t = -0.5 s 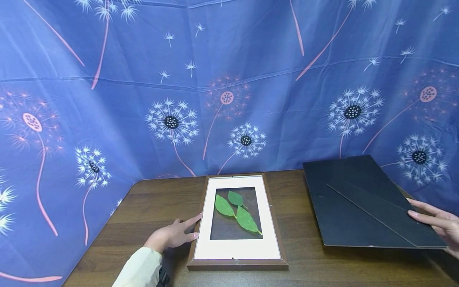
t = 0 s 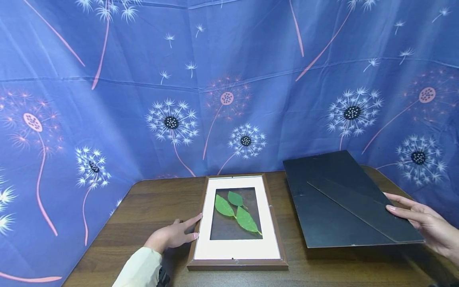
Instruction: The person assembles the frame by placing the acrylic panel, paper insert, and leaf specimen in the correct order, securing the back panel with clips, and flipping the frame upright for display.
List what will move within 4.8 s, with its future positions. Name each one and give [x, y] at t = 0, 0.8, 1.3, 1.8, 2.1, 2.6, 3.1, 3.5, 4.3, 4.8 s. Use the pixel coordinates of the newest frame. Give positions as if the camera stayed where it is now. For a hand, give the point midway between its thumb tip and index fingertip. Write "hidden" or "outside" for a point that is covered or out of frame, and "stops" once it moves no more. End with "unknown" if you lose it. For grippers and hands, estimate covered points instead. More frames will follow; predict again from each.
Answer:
black back panel with stand: [344, 199] [314, 196] [295, 198] [274, 202] [263, 204] [250, 208] [240, 211] [237, 212] stops
right hand: [396, 200] [360, 196] [337, 197] [315, 200] [302, 203] [288, 204] [276, 207] [272, 210] [272, 216] [272, 219]

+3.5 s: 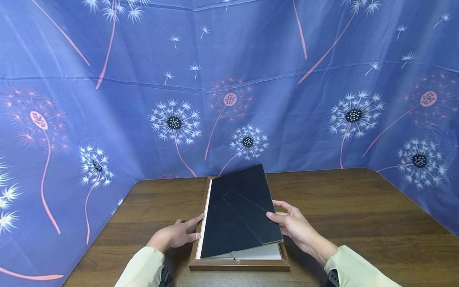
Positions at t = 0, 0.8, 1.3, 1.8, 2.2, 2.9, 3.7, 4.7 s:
right hand: [274, 211] [274, 216] [274, 220] stops

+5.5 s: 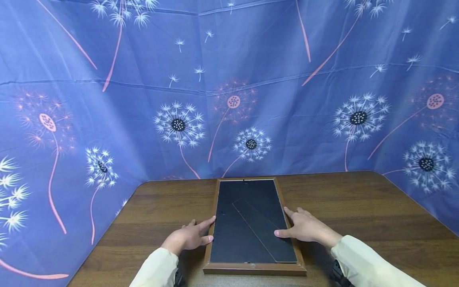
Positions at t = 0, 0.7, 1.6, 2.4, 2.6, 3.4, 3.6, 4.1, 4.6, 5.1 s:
black back panel with stand: [251, 220] [262, 221] stops
wooden picture frame: [251, 222] [262, 223] stops
left hand: [217, 231] [228, 232] stops
right hand: [285, 222] [297, 222] [299, 223] [282, 246] [278, 251] [276, 255] [276, 255] [278, 258] [275, 247] [274, 244]

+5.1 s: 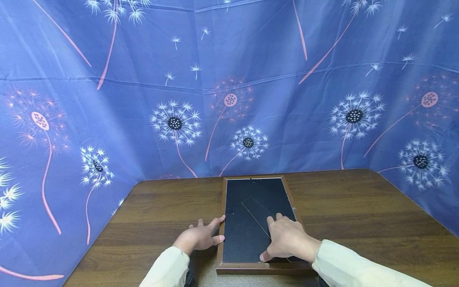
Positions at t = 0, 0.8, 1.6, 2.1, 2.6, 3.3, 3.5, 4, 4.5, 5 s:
right hand: [271, 242] [280, 241] [304, 224] [304, 228] [305, 229] [303, 230] [303, 230] [303, 230] [303, 228] [295, 208]

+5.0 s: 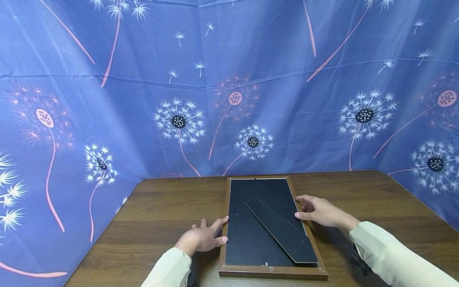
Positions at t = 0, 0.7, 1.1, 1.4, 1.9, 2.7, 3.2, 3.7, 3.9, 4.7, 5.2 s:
right hand: [301, 210] [297, 204] [297, 204] [298, 205] [298, 207] [295, 206] [297, 203] [298, 203] [294, 202] [266, 188] [262, 187]

